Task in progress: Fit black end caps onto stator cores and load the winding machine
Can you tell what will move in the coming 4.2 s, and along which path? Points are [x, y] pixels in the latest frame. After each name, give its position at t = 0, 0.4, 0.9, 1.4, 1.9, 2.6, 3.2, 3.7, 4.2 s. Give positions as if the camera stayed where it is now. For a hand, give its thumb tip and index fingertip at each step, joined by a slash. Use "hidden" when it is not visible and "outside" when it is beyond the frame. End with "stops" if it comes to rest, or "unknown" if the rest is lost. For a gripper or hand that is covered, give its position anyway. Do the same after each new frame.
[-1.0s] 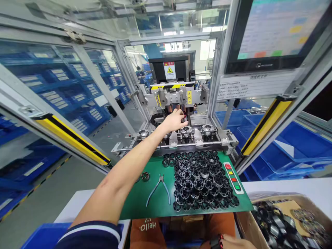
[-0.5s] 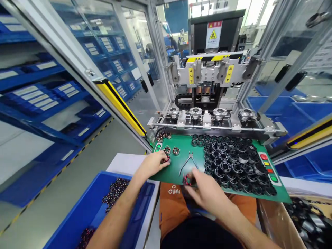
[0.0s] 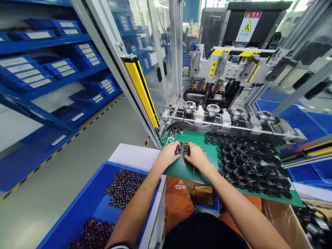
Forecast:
red copper-wound stator: [199, 166] [192, 159] [185, 151] stops
steel stator core with black end caps: hidden hidden hidden [199, 167] [170, 165] [169, 162] [173, 160] [188, 99] [188, 102]
steel stator core with black end caps: hidden hidden hidden [215, 163] [196, 167] [189, 166] [191, 161] [214, 104] [213, 105]
left hand: [180, 154]/[180, 148] [192, 146]/[194, 138] [208, 144]/[208, 143] [210, 177]/[201, 156] [175, 166]/[172, 158] [172, 166]/[168, 159] [176, 162]/[176, 155] [189, 103]/[189, 96] [187, 107]/[188, 99]

